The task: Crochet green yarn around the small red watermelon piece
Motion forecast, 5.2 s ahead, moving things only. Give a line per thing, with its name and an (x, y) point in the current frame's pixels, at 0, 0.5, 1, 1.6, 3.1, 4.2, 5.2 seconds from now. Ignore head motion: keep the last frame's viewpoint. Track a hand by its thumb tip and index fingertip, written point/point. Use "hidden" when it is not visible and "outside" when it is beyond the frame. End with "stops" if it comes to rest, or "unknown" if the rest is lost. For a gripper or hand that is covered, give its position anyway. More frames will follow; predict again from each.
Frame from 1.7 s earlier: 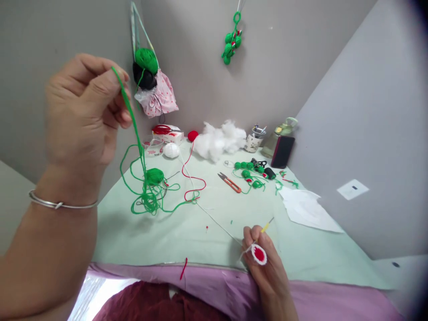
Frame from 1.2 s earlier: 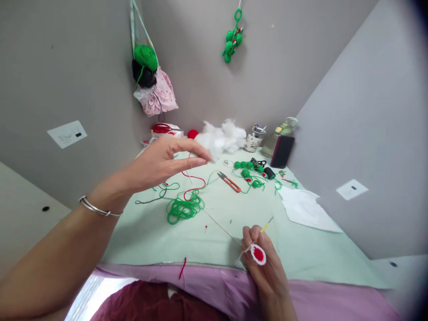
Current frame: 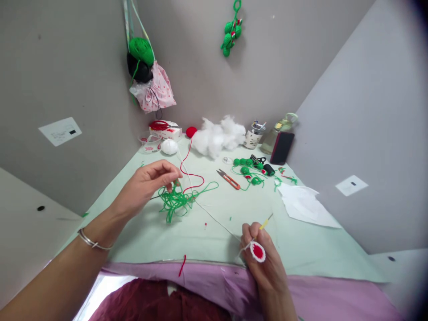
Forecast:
red and white crochet watermelon piece: (257, 251) (257, 251) (254, 246) (227, 245) (238, 237) (222, 242) (223, 238)
yellow-handled crochet hook: (264, 225) (264, 224) (258, 219) (231, 211) (242, 210) (238, 215) (269, 248)
green yarn with loose tangled strands: (177, 201) (174, 196) (180, 195) (185, 197) (165, 174) (166, 175) (170, 179)
left hand: (179, 174)/(177, 179) (176, 164)/(172, 168) (179, 161)/(178, 167) (219, 245)/(223, 239) (207, 197)/(216, 181) (215, 204)/(220, 205) (231, 235)/(231, 207)
right hand: (259, 231)/(254, 239) (259, 231)/(254, 240) (251, 224)/(248, 235) (218, 221)/(216, 233) (230, 218)/(228, 226) (222, 223)/(220, 228) (233, 236)/(229, 234)

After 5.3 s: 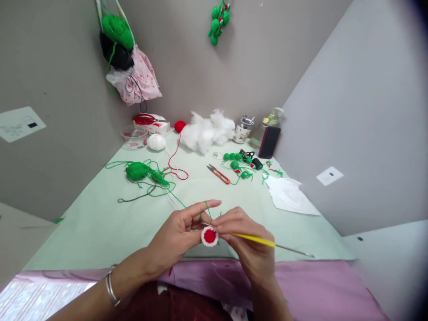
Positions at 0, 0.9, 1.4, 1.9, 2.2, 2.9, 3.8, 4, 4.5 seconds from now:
red and white crochet watermelon piece: (210, 236) (206, 228) (205, 224) (204, 220) (214, 229) (213, 227) (212, 227) (215, 225) (210, 223)
yellow-handled crochet hook: (255, 239) (224, 256) (260, 225) (264, 229) (251, 226) (263, 226) (274, 254) (270, 246) (266, 240)
green yarn with loose tangled strands: (154, 177) (155, 178) (156, 178) (158, 178) (158, 179) stops
left hand: (219, 232)/(221, 203) (212, 214)/(210, 193) (211, 213)/(214, 198) (213, 214)/(215, 200) (221, 226)/(217, 199) (215, 222)/(218, 205) (218, 224)/(218, 206) (217, 223)/(218, 206) (211, 218)/(215, 205)
right hand: (221, 232)/(216, 232) (215, 230)/(208, 216) (244, 219)/(234, 219) (237, 220)/(227, 219) (228, 219)/(222, 216) (247, 222)/(233, 226) (245, 237)/(230, 235) (247, 232)/(232, 231) (245, 230)/(231, 229)

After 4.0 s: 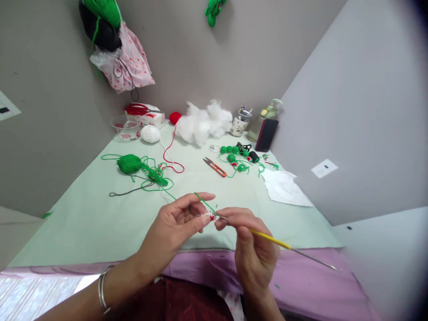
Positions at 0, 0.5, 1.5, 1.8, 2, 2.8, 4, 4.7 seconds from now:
red and white crochet watermelon piece: (210, 218) (205, 216) (206, 217) (211, 219) (210, 219) (209, 218) (223, 222) (228, 229)
yellow-handled crochet hook: (266, 237) (262, 232) (263, 224) (269, 233) (267, 236) (269, 240) (255, 216) (254, 212)
left hand: (212, 216)/(214, 199) (207, 211)/(210, 197) (210, 214)/(212, 196) (213, 215)/(215, 198) (213, 216)/(214, 198) (212, 216)/(215, 202) (202, 204)/(214, 198) (221, 210)/(226, 194)
right hand: (242, 224)/(227, 224) (240, 222)/(227, 222) (246, 219)/(233, 223) (247, 224)/(233, 224) (247, 229)/(231, 228) (244, 229)/(230, 228) (242, 215)/(231, 217) (246, 215)/(237, 222)

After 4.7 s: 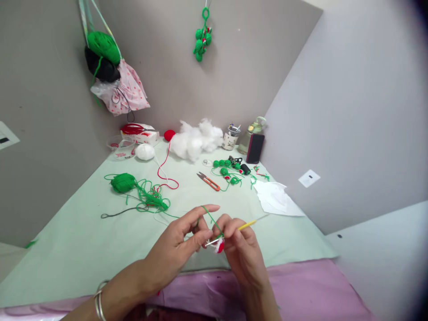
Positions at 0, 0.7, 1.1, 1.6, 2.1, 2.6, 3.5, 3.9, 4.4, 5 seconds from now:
red and white crochet watermelon piece: (219, 246) (218, 257) (215, 257) (200, 257) (207, 261) (210, 252) (204, 244) stops
yellow-handled crochet hook: (243, 227) (239, 228) (238, 228) (221, 225) (222, 232) (236, 233) (246, 236) (247, 236) (249, 237) (251, 238)
left hand: (213, 227)/(218, 210) (212, 237)/(216, 213) (204, 237)/(210, 215) (202, 231)/(208, 247) (192, 246)/(201, 244) (194, 240)/(205, 221) (195, 241)/(205, 223) (199, 242)/(202, 207) (192, 233)/(201, 209) (194, 242)/(212, 214)
right hand: (236, 230)/(227, 238) (231, 238)/(223, 248) (229, 237)/(221, 249) (211, 235)/(205, 250) (210, 243)/(203, 258) (225, 237)/(215, 244) (232, 235)/(219, 239) (232, 233)/(219, 237) (238, 235)/(225, 239) (237, 237)/(224, 241)

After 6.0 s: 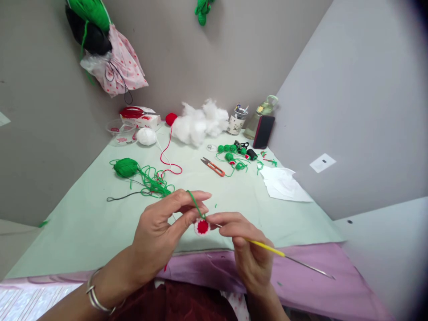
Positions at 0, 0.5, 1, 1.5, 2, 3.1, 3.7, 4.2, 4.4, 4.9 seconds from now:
red and white crochet watermelon piece: (203, 227) (207, 222) (210, 224) (211, 225) (204, 226) (211, 228) (206, 223) (209, 228) (213, 232) (207, 237)
yellow-handled crochet hook: (263, 246) (264, 271) (254, 282) (241, 275) (263, 234) (248, 222) (262, 236) (263, 234) (262, 226) (269, 249)
left hand: (198, 208)/(207, 198) (198, 210)/(205, 197) (210, 219)/(208, 193) (215, 223)/(209, 190) (209, 221)/(208, 194) (214, 223)/(216, 204) (210, 218)/(212, 202) (203, 213)/(211, 199) (208, 220)/(214, 200) (202, 223)/(217, 207)
right hand: (235, 236)/(221, 235) (231, 244)/(218, 237) (220, 245)/(215, 237) (221, 239)/(212, 229) (240, 227)/(226, 226) (227, 216)/(217, 217) (236, 225)/(223, 225) (237, 226)/(224, 226) (245, 225)/(231, 226) (236, 240)/(221, 238)

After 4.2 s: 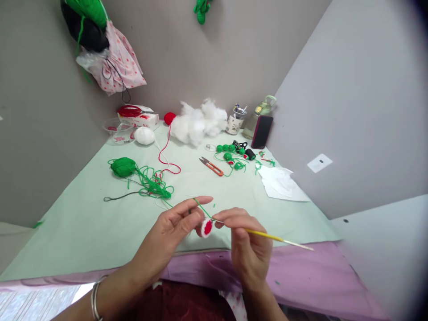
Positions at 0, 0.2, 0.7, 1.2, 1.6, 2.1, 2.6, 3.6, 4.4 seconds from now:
red and white crochet watermelon piece: (207, 228) (211, 232) (205, 237) (199, 239) (201, 234) (200, 231) (205, 224) (204, 222) (199, 224)
yellow-handled crochet hook: (261, 234) (261, 226) (267, 248) (265, 264) (263, 260) (257, 267) (249, 270) (230, 277) (254, 239)
left hand: (201, 212)/(210, 199) (207, 220)/(213, 200) (201, 222)/(215, 207) (197, 222)/(214, 216) (197, 219)/(211, 208) (201, 220)/(207, 205) (203, 219)/(210, 206) (208, 219)/(205, 199) (203, 217)/(206, 197)
right hand: (235, 226)/(223, 226) (243, 224)/(230, 226) (234, 240)/(220, 238) (230, 252)/(212, 247) (228, 246)/(213, 243) (223, 244)/(209, 240) (220, 237)/(208, 234) (212, 237)/(201, 229) (225, 229)/(213, 224)

